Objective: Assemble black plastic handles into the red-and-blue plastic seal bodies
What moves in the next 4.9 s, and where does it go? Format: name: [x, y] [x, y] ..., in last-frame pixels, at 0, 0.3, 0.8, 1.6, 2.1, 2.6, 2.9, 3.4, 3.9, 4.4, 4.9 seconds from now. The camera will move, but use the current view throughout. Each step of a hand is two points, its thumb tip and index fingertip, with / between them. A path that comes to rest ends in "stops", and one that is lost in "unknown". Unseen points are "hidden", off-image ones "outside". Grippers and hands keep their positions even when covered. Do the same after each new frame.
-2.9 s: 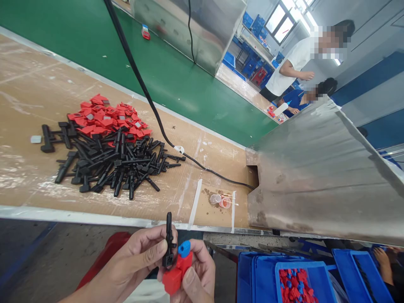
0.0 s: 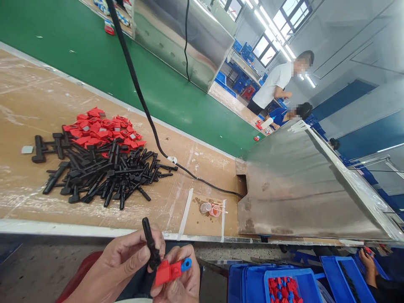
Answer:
black plastic handle: [151, 245] [149, 240] [153, 239] [152, 245] [132, 243] [116, 275] [113, 268] [114, 271] [121, 260] [115, 265] [113, 265]
red-and-blue plastic seal body: [172, 270] [173, 262] [161, 271] [159, 280] [170, 272] [159, 270] [154, 272] [154, 275] [159, 273] [155, 275] [150, 281]
left hand: [151, 246]/[154, 258] [149, 241]/[150, 253] [158, 238]/[156, 250] [156, 244]/[150, 260] [138, 248]/[140, 244] [135, 266]/[138, 266] [134, 260]/[136, 259] [135, 263]/[136, 261] [137, 258]/[140, 256] [131, 261]/[136, 258] [126, 261]/[128, 257]
right hand: [174, 284]/[175, 265] [175, 273]/[171, 261] [170, 275]/[159, 264] [169, 285]/[157, 270] [183, 264]/[170, 264] [166, 274]/[159, 259] [156, 281]/[153, 261] [160, 286]/[152, 262] [168, 271]/[156, 259] [166, 278]/[153, 260] [159, 289]/[152, 266]

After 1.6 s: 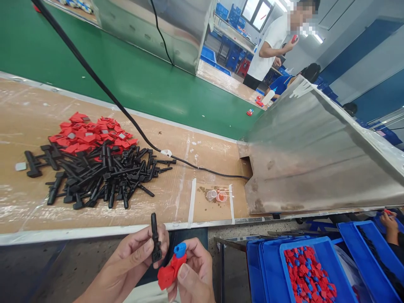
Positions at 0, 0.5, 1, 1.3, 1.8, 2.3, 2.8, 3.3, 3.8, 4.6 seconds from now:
black plastic handle: [155, 238] [139, 237] [121, 270] [120, 263] [122, 265] [124, 256] [121, 260] [120, 260] [120, 260] [137, 244]
red-and-blue plastic seal body: [172, 266] [180, 259] [170, 258] [165, 261] [165, 264] [171, 261] [165, 264] [162, 269] stops
left hand: [156, 238]/[158, 251] [145, 241]/[149, 237] [142, 259]/[142, 260] [141, 253]/[142, 252] [143, 256]/[143, 254] [142, 252]/[143, 250] [138, 255]/[141, 252] [133, 256]/[133, 251] [133, 257]/[134, 252] [140, 245]/[146, 253]
right hand: [181, 271]/[171, 257] [191, 251]/[181, 251] [177, 261]/[170, 248] [167, 269]/[165, 251] [170, 273]/[164, 251] [178, 259]/[167, 248] [174, 266]/[164, 249] [169, 277]/[164, 255] [168, 277]/[160, 257] [169, 278]/[160, 261]

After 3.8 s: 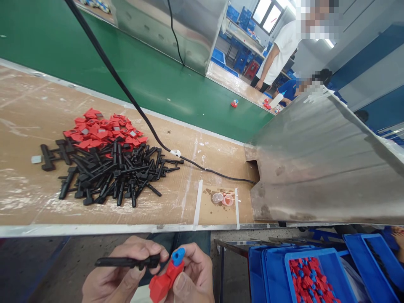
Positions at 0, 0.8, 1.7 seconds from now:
black plastic handle: [128, 263] [146, 248] [152, 259]
left hand: [141, 260]/[142, 256] [150, 251]/[154, 257] [150, 257]/[158, 273]
right hand: [176, 285]/[167, 261] [178, 287]/[167, 266] [177, 291]/[168, 278]

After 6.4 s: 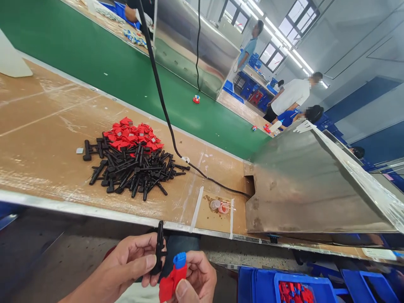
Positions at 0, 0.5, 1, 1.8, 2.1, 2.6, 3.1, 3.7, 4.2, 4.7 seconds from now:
black plastic handle: [158, 248] [168, 240] [168, 242] [167, 240] [166, 247] [164, 252] [167, 253] [164, 258] [159, 274] [162, 273]
red-and-blue plastic seal body: [175, 275] [176, 265] [175, 265] [183, 261] [179, 259] [177, 260] [176, 262] [172, 279] [195, 272] [184, 274]
left hand: [162, 255]/[164, 264] [171, 244]/[169, 258] [169, 247]/[160, 259] [169, 242]/[167, 246] [164, 238]/[167, 243] [162, 242]/[163, 248] [167, 252]/[166, 261] [159, 261]/[153, 277] [161, 274]/[151, 288] [164, 274]/[155, 286]
right hand: [176, 282]/[172, 266] [177, 269]/[176, 258] [176, 272]/[173, 259] [183, 273]/[182, 258] [182, 267]/[182, 249] [178, 268]/[179, 251] [176, 270]/[178, 255] [171, 293]/[173, 269] [206, 270]/[190, 271] [193, 275]/[178, 275]

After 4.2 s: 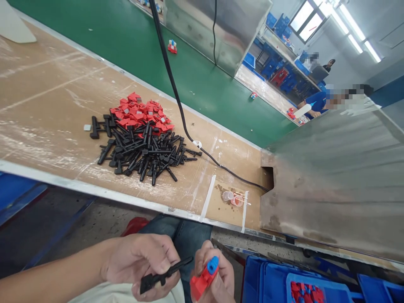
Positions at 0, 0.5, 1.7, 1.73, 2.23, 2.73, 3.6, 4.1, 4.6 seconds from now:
black plastic handle: [164, 274] [169, 271] [187, 248] [188, 245] [190, 241] [183, 241] [168, 242] [169, 245] [169, 241]
red-and-blue plastic seal body: [205, 277] [192, 277] [205, 252] [206, 249] [204, 246] [197, 251] [200, 254] [204, 269] [206, 267]
left hand: [165, 276]/[155, 288] [170, 273]/[161, 283] [189, 247]/[184, 251] [189, 248]/[186, 244] [192, 248]/[187, 234] [184, 242]/[185, 238] [177, 247]/[171, 239] [179, 248]/[172, 240] [180, 245]/[171, 238]
right hand: [217, 279]/[199, 273] [202, 282]/[186, 274] [213, 254]/[204, 243] [215, 254]/[205, 241] [214, 252]/[207, 238] [206, 255]/[200, 240] [211, 253]/[201, 243] [218, 269]/[202, 254] [201, 289]/[204, 251]

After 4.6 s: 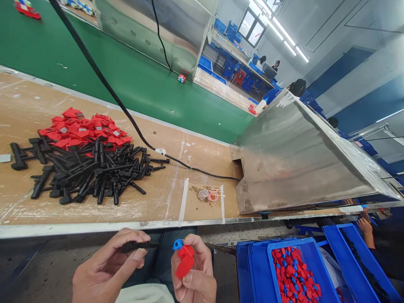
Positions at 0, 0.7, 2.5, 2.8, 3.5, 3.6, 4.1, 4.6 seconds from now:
black plastic handle: [139, 246] [141, 250] hidden hidden [142, 263] [144, 260] [148, 267] [163, 259]
red-and-blue plastic seal body: [184, 258] [179, 255] hidden [158, 283] [181, 259] [184, 255] [178, 258] [194, 253]
right hand: [181, 276]/[182, 245] [185, 256]/[170, 254] unknown

